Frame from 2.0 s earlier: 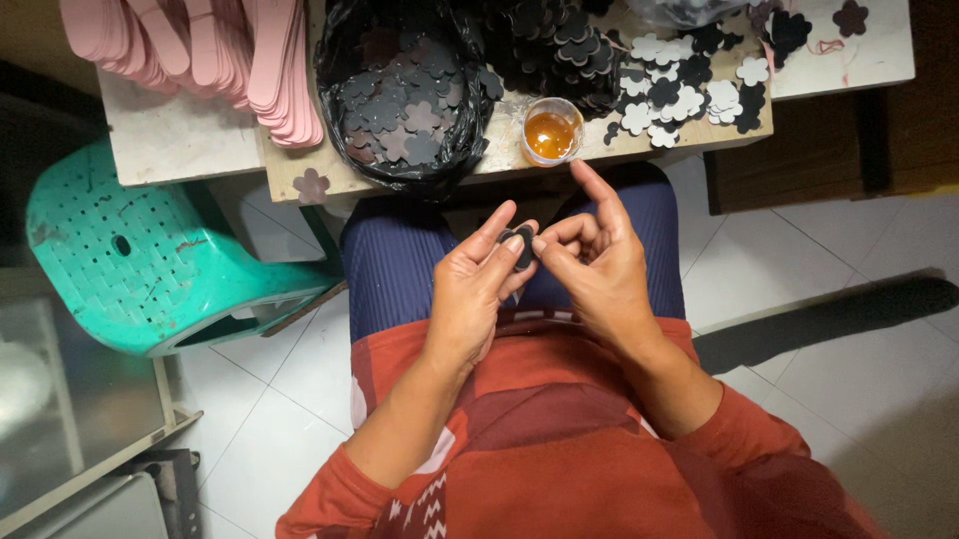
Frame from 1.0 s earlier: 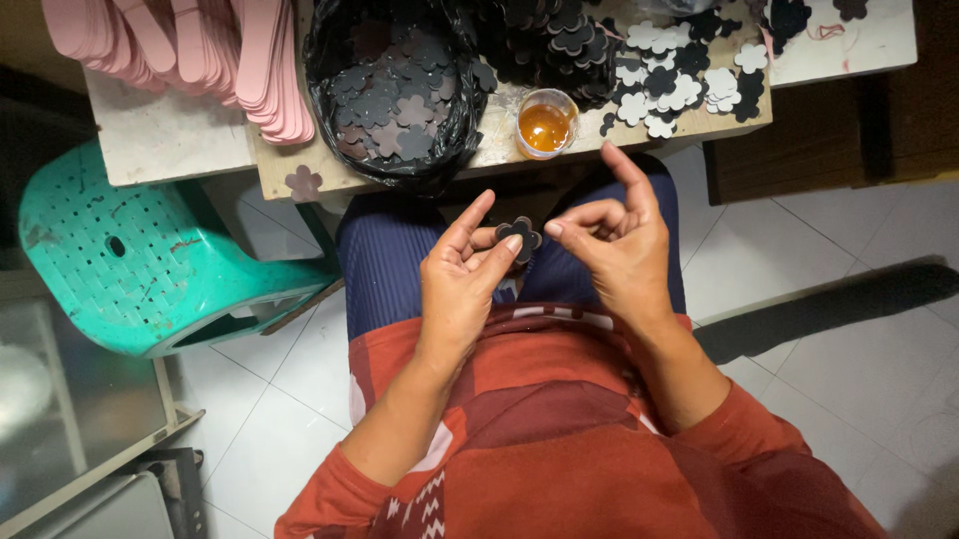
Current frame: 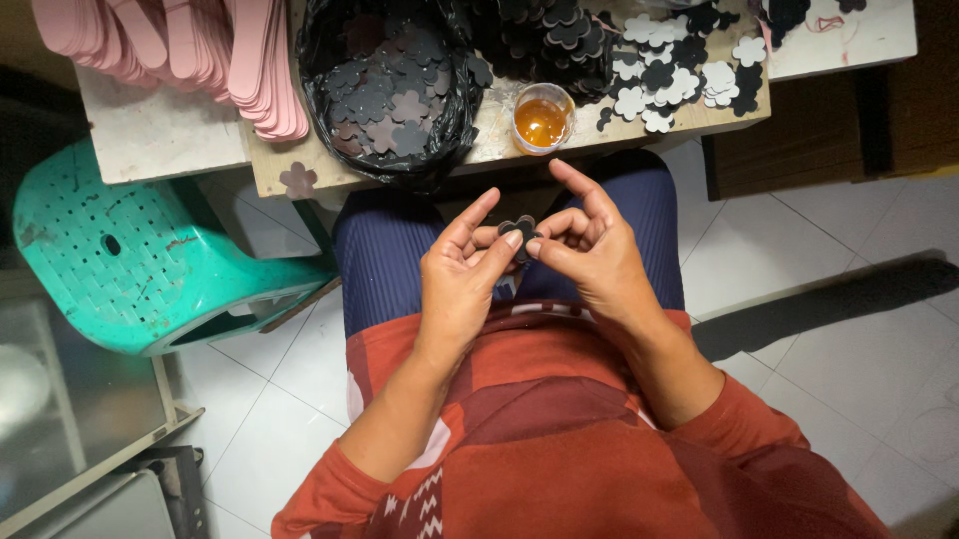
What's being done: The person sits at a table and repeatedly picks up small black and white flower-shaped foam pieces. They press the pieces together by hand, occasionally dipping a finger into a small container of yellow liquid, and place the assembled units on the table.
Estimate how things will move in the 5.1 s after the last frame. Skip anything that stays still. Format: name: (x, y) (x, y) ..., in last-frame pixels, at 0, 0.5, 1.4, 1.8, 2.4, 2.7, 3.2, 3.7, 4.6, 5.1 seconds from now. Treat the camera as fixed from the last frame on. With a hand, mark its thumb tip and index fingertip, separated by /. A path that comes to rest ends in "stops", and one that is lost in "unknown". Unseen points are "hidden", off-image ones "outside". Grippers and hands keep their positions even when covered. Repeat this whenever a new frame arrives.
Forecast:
black layered foam flower: (520, 237) (517, 237) (522, 224) (522, 226) (531, 227) (547, 220) (549, 204) (547, 193) (536, 156) hidden
left hand: (513, 238)/(494, 193) (514, 239)/(492, 193) (516, 239)/(495, 189) (512, 237)/(493, 191) (520, 234)/(515, 198) (539, 231)/(536, 208) (544, 216)/(544, 200) (541, 204)/(540, 191) (527, 161)/(522, 141) outside
right hand: (534, 246)/(555, 168) (536, 240)/(556, 170) (541, 231)/(560, 163) (539, 233)/(555, 166) (545, 232)/(572, 156) (563, 225)/(591, 154) (562, 206)/(586, 146) (563, 194)/(585, 141) (551, 169)/(582, 100) (615, 116)/(660, 64)

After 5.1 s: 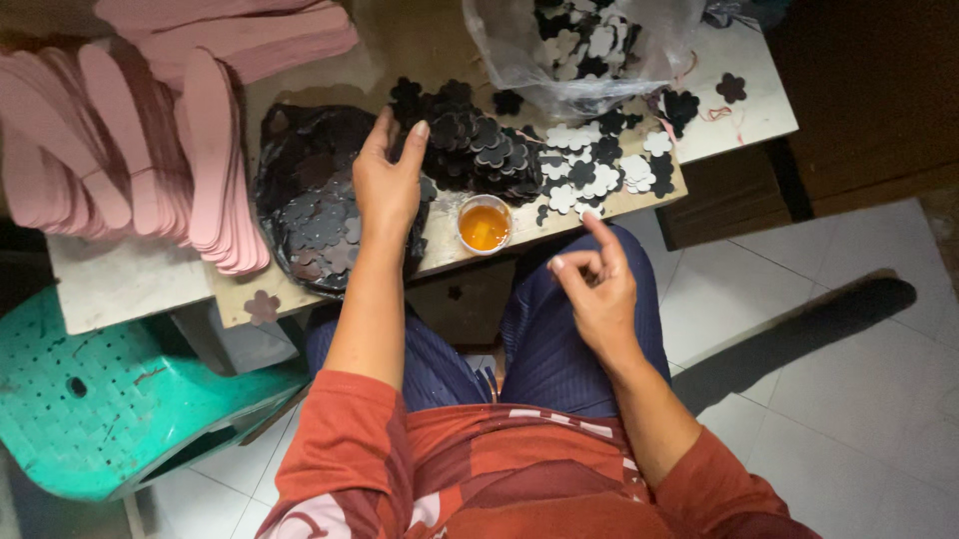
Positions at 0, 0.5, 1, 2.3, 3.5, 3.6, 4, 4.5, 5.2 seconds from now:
black-and-white foam flower: hidden hidden (565, 230) (468, 305) (441, 299) (441, 299) (441, 294) (451, 291) (475, 308)
left hand: (421, 123)/(386, 102) (440, 232)/(430, 203) (501, 279)/(492, 247) (472, 313)/(467, 275) (443, 299)/(442, 277) (444, 298)/(443, 276) (437, 296)/(437, 272) (443, 301)/(441, 269) (459, 313)/(461, 276)
right hand: (560, 263)/(589, 216) (565, 207)/(580, 142) (580, 240)/(622, 212) (502, 311)/(521, 244) (437, 264)/(453, 226) (438, 262)/(455, 227) (453, 273)/(480, 245) (496, 332)/(495, 311) (496, 326)/(475, 308)

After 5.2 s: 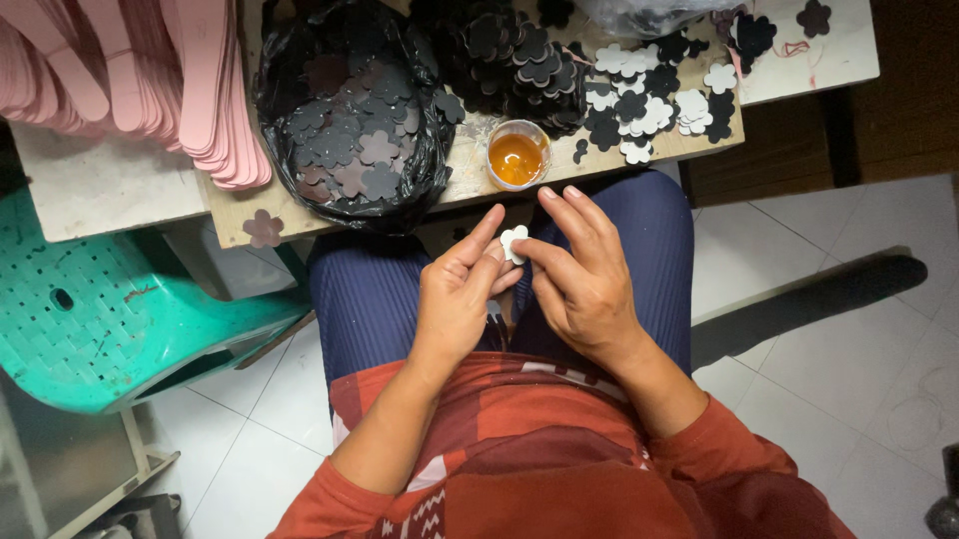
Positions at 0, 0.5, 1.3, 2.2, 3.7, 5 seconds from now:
black-and-white foam flower: (514, 244) (513, 249) (531, 266) (536, 227) (525, 231) (529, 296)
dark brown foam flower: hidden hidden hidden hidden (358, 155) (525, 298)
left hand: (497, 248)/(500, 208) (497, 250)/(497, 212) (508, 260)/(514, 220) (370, 173)/(355, 157) (367, 166)/(348, 159) (497, 267)/(528, 272)
right hand: (541, 265)/(523, 242) (537, 263)/(523, 242) (551, 261)/(570, 197) (555, 233)/(580, 174) (546, 241)/(563, 183) (549, 287)/(552, 223)

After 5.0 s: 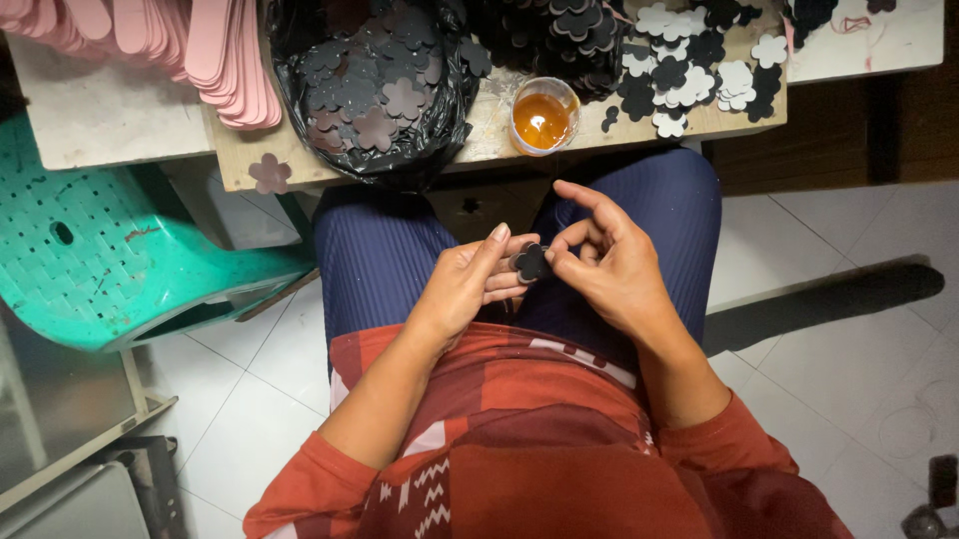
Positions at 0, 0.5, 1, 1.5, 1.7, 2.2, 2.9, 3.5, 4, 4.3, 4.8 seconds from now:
black-and-white foam flower: (530, 264) (529, 264) (528, 256) (522, 254) (523, 253) (519, 248) (514, 247) (518, 245) stops
dark brown foam flower: (526, 265) (526, 265) (527, 258) (522, 252) (523, 251) (520, 247) (514, 246) (518, 244) stops
left hand: (499, 229)/(531, 239) (501, 234)/(531, 242) (527, 266)/(534, 236) (516, 258)/(521, 226) (520, 259)/(522, 231) (514, 251)/(507, 217) (510, 244)/(502, 213) (517, 248)/(508, 214) (516, 247)/(510, 218) (518, 243)/(511, 213) (515, 249)/(505, 212)
right hand: (552, 255)/(561, 187) (548, 256)/(557, 186) (546, 257)/(555, 188) (552, 244)/(567, 179) (541, 255)/(555, 185) (544, 253)/(553, 186) (527, 270)/(534, 192) (531, 257)/(538, 193) stops

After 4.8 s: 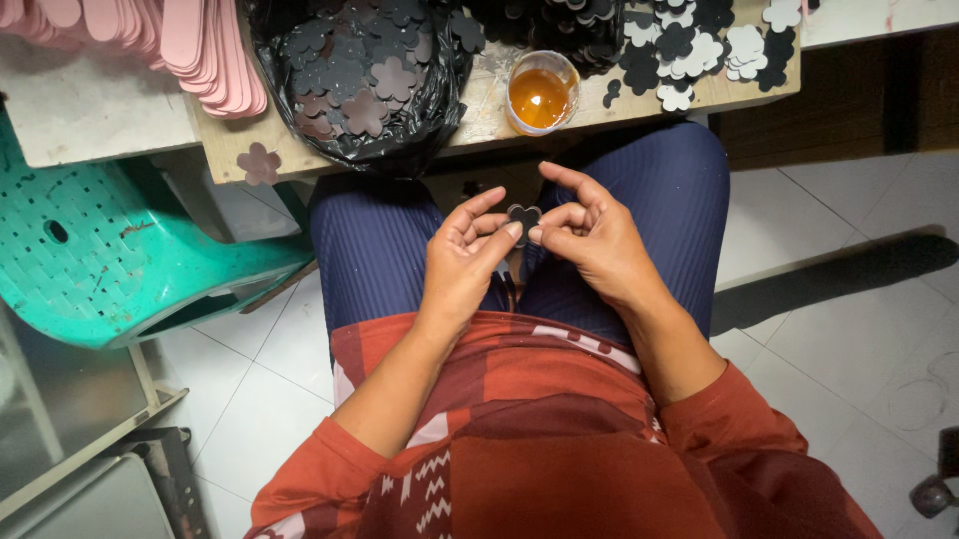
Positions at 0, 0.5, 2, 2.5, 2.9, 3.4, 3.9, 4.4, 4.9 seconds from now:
black-and-white foam flower: (524, 223) (524, 222) (531, 215) (535, 199) (533, 175) hidden hidden hidden hidden
dark brown foam flower: (524, 222) (524, 220) (531, 215) (535, 199) (533, 175) hidden hidden hidden hidden
left hand: (514, 228)/(502, 190) (513, 231)/(500, 194) (523, 225)/(509, 184) (527, 214)/(510, 165) (529, 189)/(518, 151) outside outside (528, 166)/(528, 129) (548, 195)/(550, 165)
right hand: (537, 234)/(544, 170) (534, 232)/(544, 168) (549, 202)/(558, 145) (551, 201)/(562, 134) (550, 181)/(572, 106) (624, 121)/(652, 70) (707, 10)/outside (687, 6)/outside (701, 0)/outside

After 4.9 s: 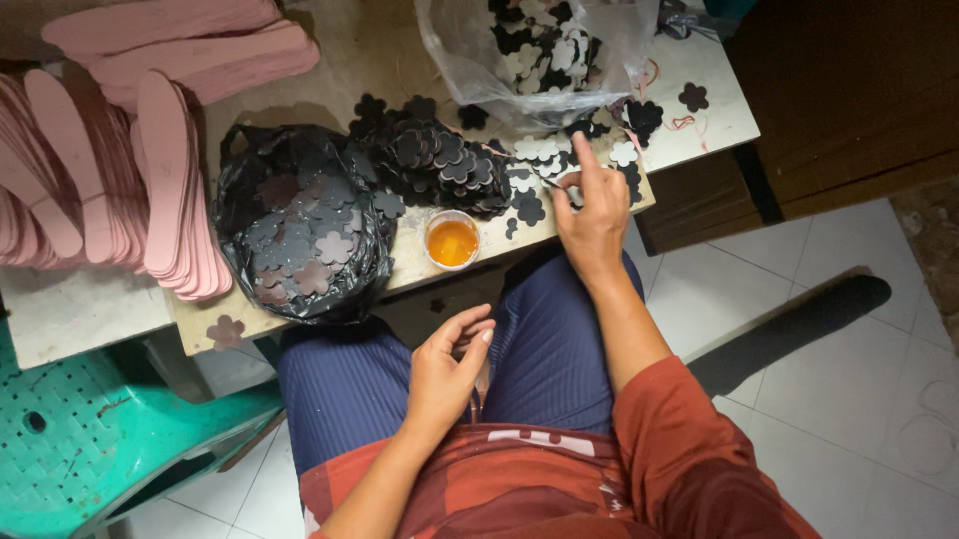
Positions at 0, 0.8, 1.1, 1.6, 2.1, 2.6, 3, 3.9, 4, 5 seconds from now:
black-and-white foam flower: (551, 184) (444, 321) (450, 326) (450, 328) (456, 333) (459, 333) (440, 314) (439, 319) (441, 320) (460, 310)
left hand: (486, 335)/(483, 310) (436, 324)/(433, 293) (438, 332)/(431, 295) (436, 335)/(430, 296) (439, 336)/(433, 296) (450, 331)/(445, 290) (298, 254)/(294, 240) (287, 245)/(285, 247) (278, 245)/(271, 254) (495, 357)/(483, 359)
right hand: (561, 186)/(579, 134) (472, 343)/(461, 321) (469, 344)/(447, 327) (472, 352)/(444, 331) (496, 320)/(494, 290) (471, 330)/(479, 292) (463, 316)/(473, 267) (461, 321)/(468, 272) (463, 323)/(470, 274) (481, 319)/(506, 269)

